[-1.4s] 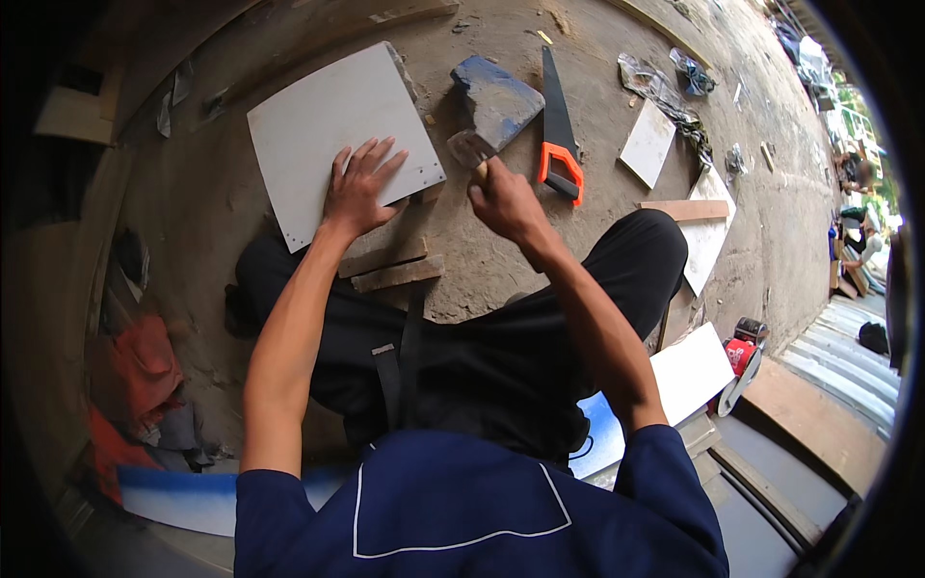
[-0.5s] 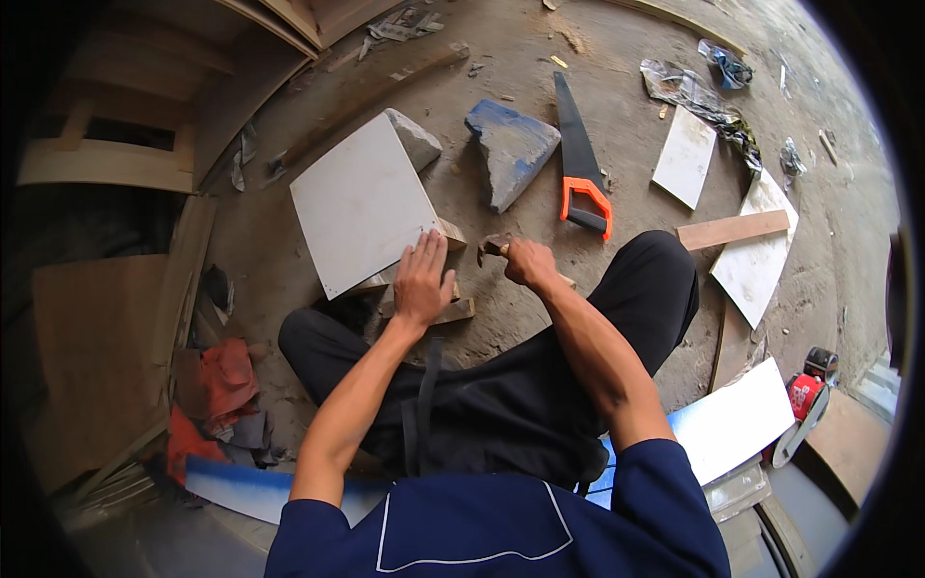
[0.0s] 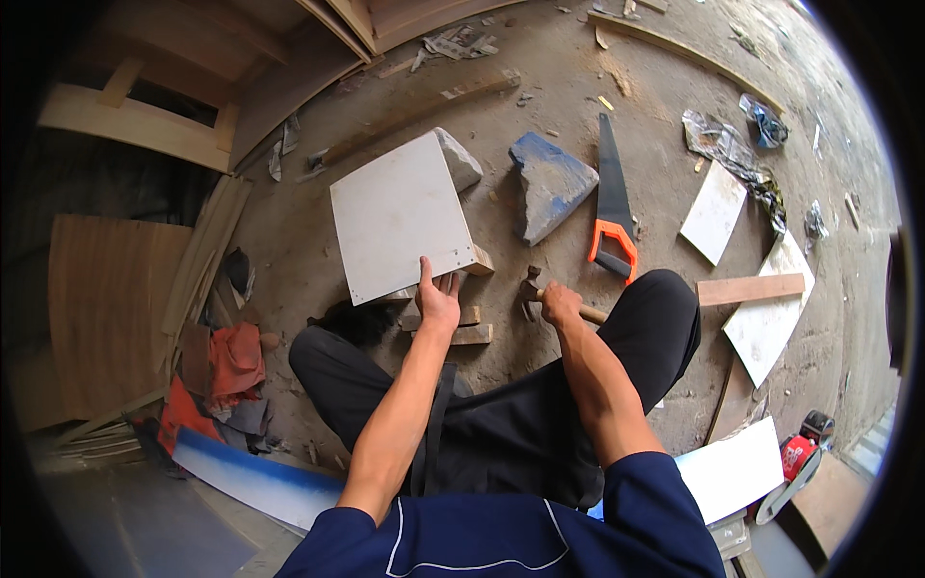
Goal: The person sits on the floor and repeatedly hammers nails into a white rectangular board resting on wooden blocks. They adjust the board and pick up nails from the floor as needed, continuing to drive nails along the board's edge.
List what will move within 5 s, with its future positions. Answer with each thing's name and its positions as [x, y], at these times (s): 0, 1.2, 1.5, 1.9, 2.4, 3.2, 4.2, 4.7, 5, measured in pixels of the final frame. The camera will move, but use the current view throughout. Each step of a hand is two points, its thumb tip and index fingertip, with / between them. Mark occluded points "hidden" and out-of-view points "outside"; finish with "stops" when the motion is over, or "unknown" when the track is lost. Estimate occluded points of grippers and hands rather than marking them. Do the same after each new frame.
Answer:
white board with wooden legs: [402, 214] [419, 233] [413, 239] [354, 289] [351, 271] [365, 232] [370, 236] [368, 239] [376, 234]
left hand: [416, 257]/[435, 257] [329, 249]/[355, 241] [332, 234]/[345, 249] [262, 258]/[275, 289] [266, 252]/[293, 256] [314, 254]/[332, 270] [405, 349]/[395, 337] [384, 368]/[383, 358] [419, 330]/[415, 323]
right hand: [549, 301]/[552, 294] [506, 186]/[483, 202] [487, 211]/[476, 222] [407, 346]/[398, 322] [411, 310]/[401, 288] [434, 241]/[429, 232] [440, 226]/[444, 231] [454, 214]/[448, 232] [493, 286]/[502, 276]

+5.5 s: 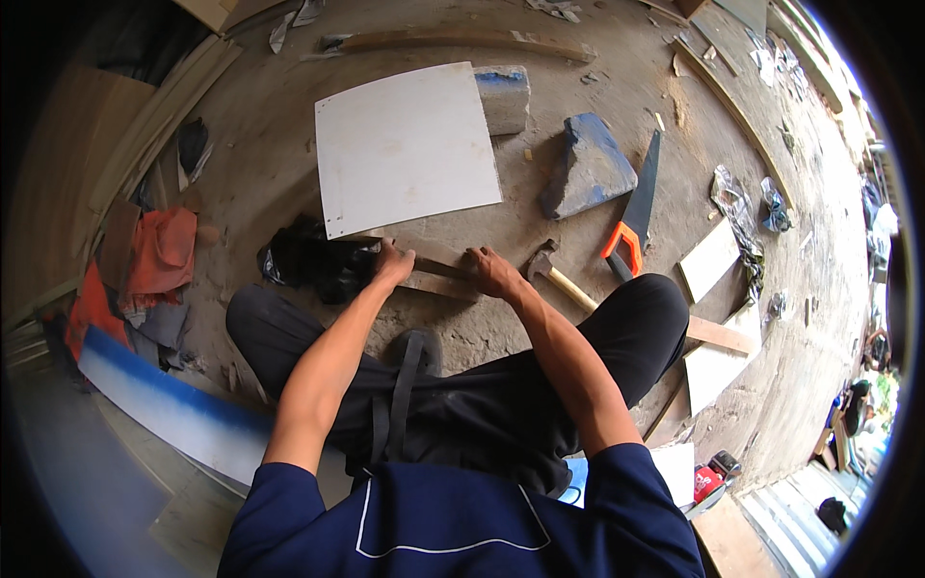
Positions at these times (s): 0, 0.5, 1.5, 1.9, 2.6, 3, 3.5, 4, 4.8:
short wooden block: [439, 269] [473, 235] [487, 212] [478, 215] [474, 208] [470, 207] [484, 210] [569, 224] [559, 230]
left hand: [413, 251]/[391, 242] [452, 230]/[440, 214] [488, 223]/[495, 187] [486, 219]/[492, 188] [483, 218]/[491, 186] [480, 217]/[489, 185] [483, 226]/[491, 182] [539, 247]/[540, 198] [538, 258]/[529, 257]
right hand: [470, 274]/[468, 251] [485, 259]/[491, 247] [478, 223]/[475, 203] [468, 222]/[468, 200] [470, 220]/[472, 202] [466, 219]/[469, 202] [497, 230]/[500, 217] [584, 243]/[601, 212] [580, 228]/[590, 188]

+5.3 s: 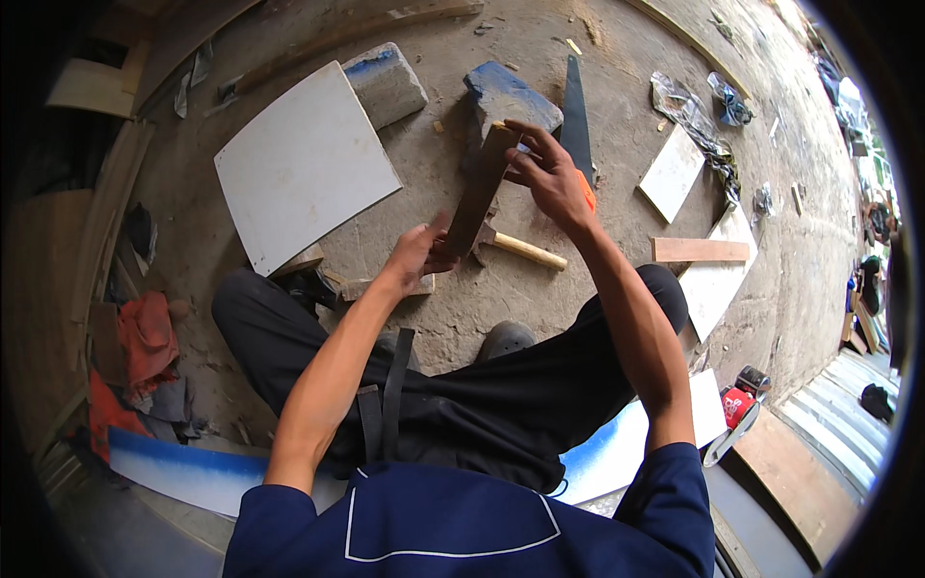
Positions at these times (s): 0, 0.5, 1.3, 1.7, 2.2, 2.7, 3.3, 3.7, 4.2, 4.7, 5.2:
short wooden block: [480, 191] [489, 187] [467, 197] [462, 210] [458, 213] [462, 215] [421, 231] [414, 205] [402, 204] stops
left hand: [445, 212]/[451, 237] [431, 205]/[441, 227] [428, 228]/[436, 232] [430, 239]/[436, 246] [432, 238]/[438, 253] [440, 235]/[445, 256] [414, 210]/[420, 242] [386, 210]/[401, 222] [376, 195]/[388, 195] [378, 193]/[387, 196] [398, 199]/[377, 157]
right hand: [509, 150]/[504, 126] [530, 144]/[524, 126] [483, 173]/[493, 143] [471, 184]/[479, 151] [470, 182]/[477, 152] [474, 175]/[477, 150] [445, 246]/[434, 198] [420, 219]/[416, 193] [406, 206]/[395, 175] stops

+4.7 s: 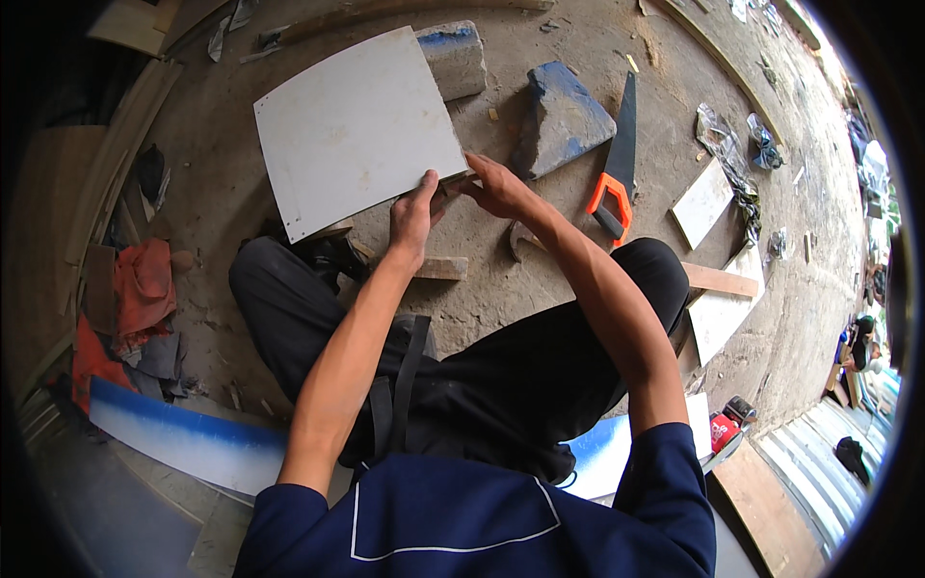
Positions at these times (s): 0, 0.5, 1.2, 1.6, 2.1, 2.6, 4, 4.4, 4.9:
short wooden block: [452, 186] [451, 181] [463, 181] [467, 172] [465, 171] [462, 166] [443, 162] [464, 166] [456, 166]
left hand: [433, 171]/[436, 175] [455, 181]/[442, 134] [457, 187]/[465, 141] [458, 187]/[464, 142] [457, 187]/[466, 139] [450, 186]/[460, 145] stops
right hand: [455, 186]/[449, 157] [453, 186]/[450, 156] [458, 187]/[457, 161] [460, 185]/[460, 159] [458, 184]/[461, 160] [456, 182]/[456, 162] [439, 184]/[458, 166] [451, 184]/[482, 169] [449, 187]/[469, 162]

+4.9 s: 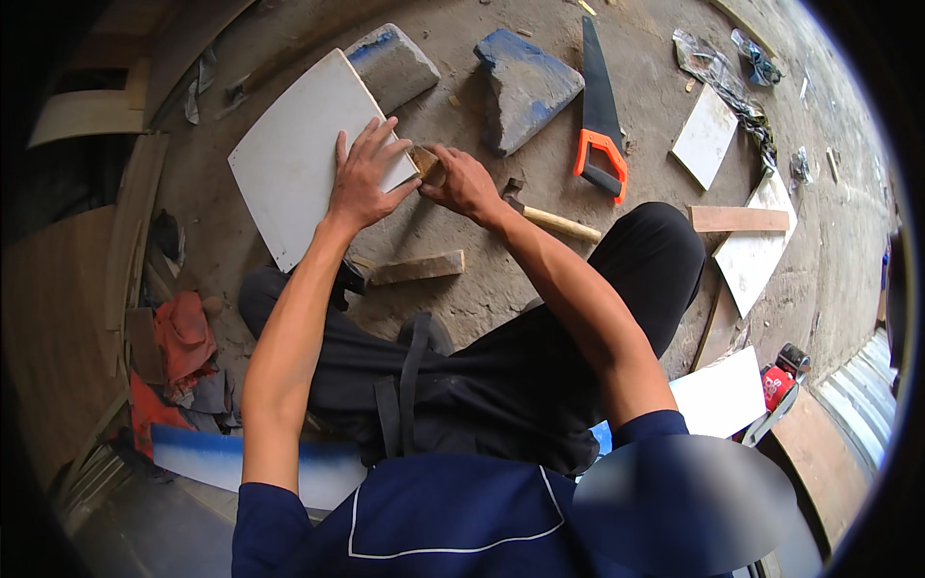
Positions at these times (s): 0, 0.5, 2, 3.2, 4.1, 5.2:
short wooden block: [425, 163] [423, 177] [399, 180] [412, 188] [422, 181] [424, 179]
left hand: [414, 183]/[410, 142] [417, 185]/[410, 131] [406, 189]/[393, 133] [410, 182]/[401, 127] [405, 188]/[403, 125] [393, 167]/[391, 142]
right hand: [423, 186]/[437, 156] [415, 188]/[423, 160] [412, 197]/[408, 156] [403, 188]/[411, 143] [409, 192]/[419, 142] [410, 153]/[421, 145]

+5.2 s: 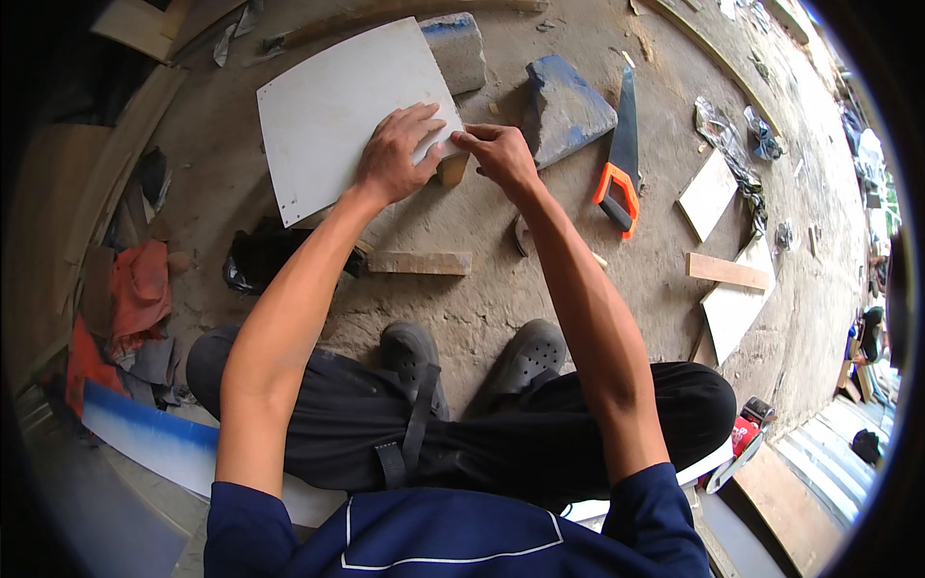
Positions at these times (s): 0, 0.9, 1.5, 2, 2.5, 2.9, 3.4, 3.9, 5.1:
left hand: [437, 144]/[441, 119] [311, 125]/[308, 112] [273, 253]/[266, 247] [275, 250]/[270, 248] [275, 247]/[271, 245] [268, 250]/[266, 248] [266, 259]/[264, 256] [269, 242]/[261, 236] [258, 251]/[258, 244]
right hand: [456, 136]/[462, 135] [485, 127]/[474, 141] [369, 252]/[373, 251] [403, 247]/[402, 247] [416, 244]/[414, 244] [414, 237]/[412, 236] [407, 237]/[406, 237] [419, 247]/[418, 245] [407, 236]/[409, 233]

